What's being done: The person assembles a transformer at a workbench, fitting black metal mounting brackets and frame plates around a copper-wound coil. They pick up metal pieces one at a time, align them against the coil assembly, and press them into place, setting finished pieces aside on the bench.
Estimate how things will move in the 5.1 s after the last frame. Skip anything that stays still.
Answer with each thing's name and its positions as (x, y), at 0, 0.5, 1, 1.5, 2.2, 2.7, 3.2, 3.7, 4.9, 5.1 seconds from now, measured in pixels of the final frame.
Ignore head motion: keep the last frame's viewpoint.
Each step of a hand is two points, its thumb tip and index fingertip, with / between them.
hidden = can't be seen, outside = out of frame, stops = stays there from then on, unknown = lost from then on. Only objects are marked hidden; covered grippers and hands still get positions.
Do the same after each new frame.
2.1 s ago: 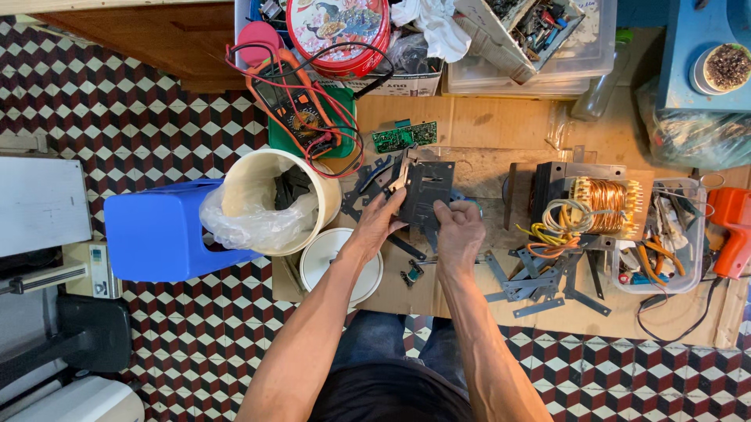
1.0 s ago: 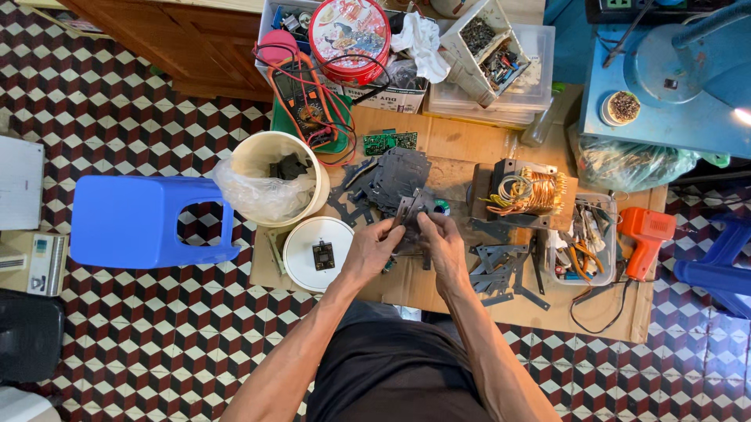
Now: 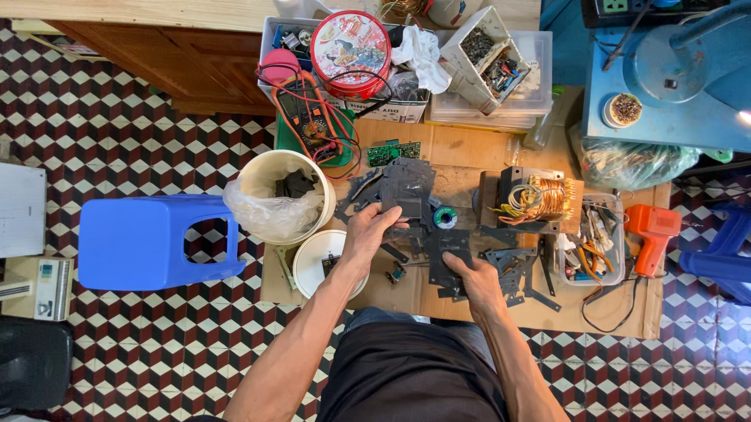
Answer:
dark E-shaped steel plate: (406, 211) (479, 196) (507, 194) (509, 191) (510, 193) (517, 192) (538, 203) (538, 203) hidden hidden
dark E-shaped steel plate: (448, 258) (526, 302) (546, 300) (563, 292) (576, 275) (586, 273) (590, 272) (584, 286) (571, 204) (572, 202)
dark E-shaped steel plate: hidden hidden hidden hidden hidden hidden hidden (539, 271) (464, 250) (467, 239)
left hand: (397, 209)/(400, 211) (464, 203)/(469, 202) (488, 197)/(488, 188) (488, 192)/(487, 183) (478, 192)/(477, 183) (480, 198)/(478, 178) (492, 230)/(481, 215) (534, 278)/(529, 281) (453, 260)/(458, 262) (449, 243)/(457, 241)
right hand: (449, 258)/(444, 258) (532, 300)/(522, 293) (553, 300)/(542, 292) (569, 293)/(557, 286) (585, 276)/(571, 269) (593, 270)/(579, 264) (601, 272)/(585, 266) (593, 280)/(576, 274) (590, 197)/(576, 200) (591, 197)/(577, 198)

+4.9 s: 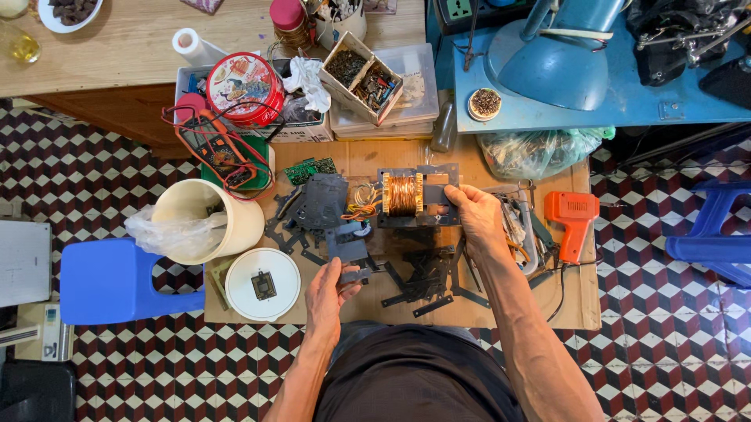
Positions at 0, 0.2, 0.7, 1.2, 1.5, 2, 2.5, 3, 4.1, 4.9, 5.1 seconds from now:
dark E-shaped steel plate: (435, 195) (436, 193) (436, 193) (431, 193) (421, 194) (409, 191) hidden hidden hidden hidden hidden
dark E-shaped steel plate: (349, 251) (349, 239) (351, 194) (373, 191) (371, 190) (371, 188) (375, 189) (388, 187) hidden hidden hidden
left hand: (333, 261)/(347, 263) (326, 244)/(342, 242) (341, 202)/(347, 199) (352, 197)/(360, 198) (352, 196)/(361, 198) (353, 196)/(361, 196) (356, 196)/(365, 202) (371, 209)/(364, 191) (321, 204)/(301, 191) (330, 187)/(317, 174) (322, 192)/(311, 180)
right hand: (449, 186)/(441, 190) (450, 185)/(442, 188) (451, 186)/(443, 188) (448, 187)/(440, 186) (439, 191)/(432, 193) (428, 206)/(435, 174) (431, 207)/(432, 170) (430, 203)/(428, 171) (451, 209)/(458, 193) (441, 275)/(450, 261) (432, 274)/(439, 259)

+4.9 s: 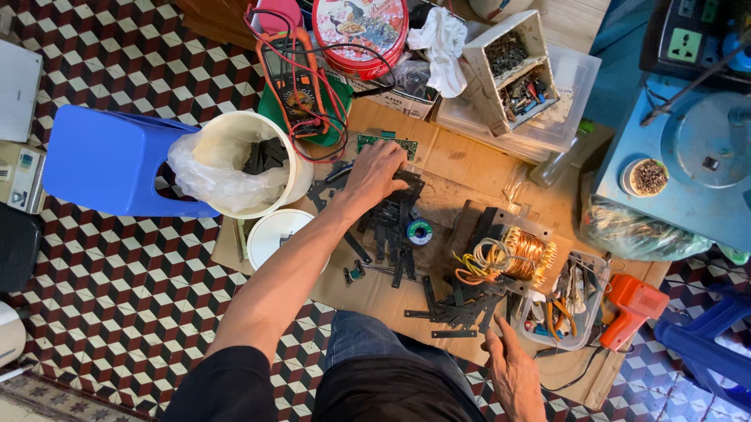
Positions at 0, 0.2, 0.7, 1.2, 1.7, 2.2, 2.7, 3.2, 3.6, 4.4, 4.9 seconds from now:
dark E-shaped steel plate: hidden hidden (380, 222) (409, 316) (413, 283) (406, 279) (410, 236) (472, 233) (491, 236) (504, 249) hidden
dark E-shaped steel plate: hidden hidden (383, 226) (425, 323) (469, 311) (478, 311) (526, 328) (560, 328) (566, 299) (533, 268) (516, 264)
left hand: (405, 187)/(398, 168) (404, 200)/(401, 186) (380, 214)/(366, 203) (404, 294)/(411, 290) (411, 281)/(401, 261) (414, 275)/(416, 265) (395, 255)/(394, 240) (441, 245)/(443, 233) (455, 253)/(459, 243) (470, 270)/(465, 256) (456, 272)/(460, 260)
right hand: (491, 335)/(500, 317) (486, 335)/(493, 315) (444, 330)/(446, 306) (437, 312)/(435, 309) (486, 308)/(482, 303) (500, 312)/(501, 305) (545, 329)/(536, 319) (579, 330)/(568, 318) (583, 308)/(575, 288) (553, 271)/(564, 247) (549, 310)/(565, 288)

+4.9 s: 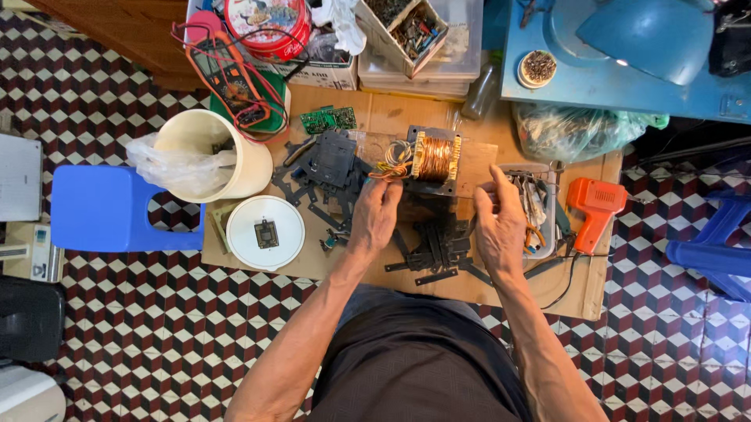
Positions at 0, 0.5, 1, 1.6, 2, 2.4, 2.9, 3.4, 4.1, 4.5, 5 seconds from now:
dark E-shaped steel plate: hidden hidden (449, 248) (484, 243) (479, 252) (490, 229) (506, 194) (498, 177) (491, 170) (489, 169) (467, 159)
dark E-shaped steel plate: hidden hidden hidden (367, 224) (367, 224) (364, 222) (345, 194) (398, 152) (401, 148) (411, 149) (432, 156)
left hand: (397, 191)/(400, 181) (380, 270)/(378, 265) (436, 242)/(432, 244) (373, 238)/(358, 227) (376, 238)/(351, 213) (366, 237)/(350, 214) (330, 201)/(337, 197) (382, 155)/(383, 154) (384, 149)/(385, 149) (388, 160)/(385, 145) (404, 177)/(400, 175)
right hand: (481, 196)/(490, 174) (433, 257)/(459, 235) (460, 252)/(467, 234) (502, 249)/(510, 234) (497, 257)/(504, 240) (509, 239)/(521, 217) (525, 204)/(536, 183) (519, 186)/(530, 164) (511, 178)/(520, 156) (509, 178)/(518, 156) (490, 166)/(497, 148)

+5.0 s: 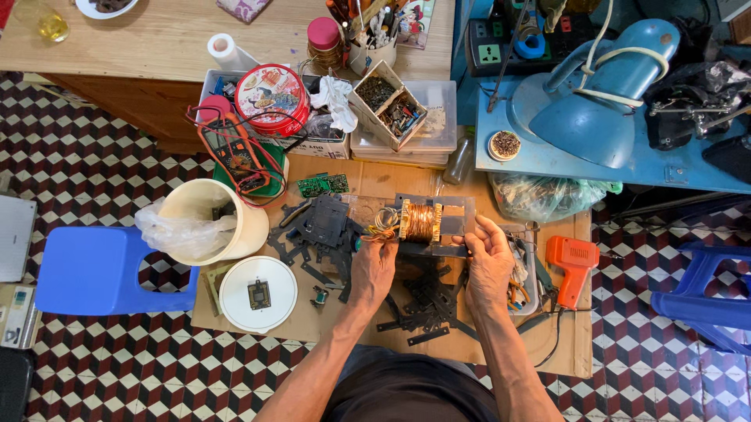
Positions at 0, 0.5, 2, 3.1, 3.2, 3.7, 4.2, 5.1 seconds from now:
dark E-shaped steel plate: (449, 226) (441, 229) (420, 230) (420, 230) (420, 230) hidden hidden hidden
dark E-shaped steel plate: hidden hidden (328, 223) (318, 224) (329, 226) (376, 218) (395, 218) (418, 220)
dark E-shaped steel plate: hidden hidden hidden (428, 291) (430, 290) (457, 286) (478, 285) (451, 223)
left hand: (392, 242)/(389, 240) (394, 246)/(392, 247) (340, 247)/(317, 216) (315, 230)/(324, 231) (326, 231)/(334, 232) (363, 221)/(373, 216) (377, 226)/(382, 216) (392, 240)/(391, 235)
right hand: (470, 233)/(475, 216) (461, 235)/(466, 218) (455, 352)/(466, 341) (441, 298)/(447, 298) (441, 296)/(450, 296) (463, 283)/(470, 273) (498, 280)/(500, 269) (468, 238)/(472, 218)

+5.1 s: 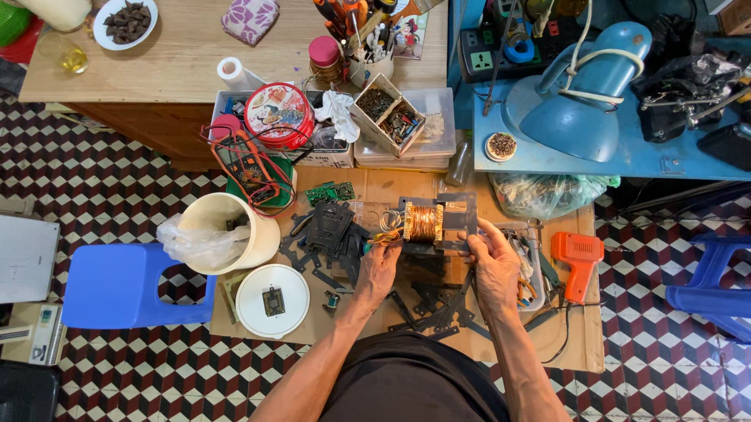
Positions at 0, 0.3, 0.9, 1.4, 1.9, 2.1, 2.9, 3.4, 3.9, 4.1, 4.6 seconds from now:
dark E-shaped steel plate: (454, 224) (454, 226) (455, 224) (449, 230) (438, 229) (434, 229) (422, 230) stops
left hand: (398, 243)/(397, 239) (398, 242)/(399, 240) (399, 245)/(401, 243) (393, 244)/(390, 248) (390, 245)/(390, 244) (390, 244)/(392, 244) (395, 262)/(390, 251) (325, 309)/(319, 296) (336, 249)/(309, 229) (345, 244)/(307, 218) (339, 263)/(326, 231)
right hand: (471, 237)/(474, 218) (470, 239)/(473, 221) (473, 239)/(476, 220) (466, 246)/(467, 228) (456, 245)/(459, 226) (455, 245)/(456, 224) (501, 285)/(503, 270) (446, 325)/(461, 322) (428, 330)/(443, 319) (423, 333)/(436, 321) (422, 321)/(434, 309)

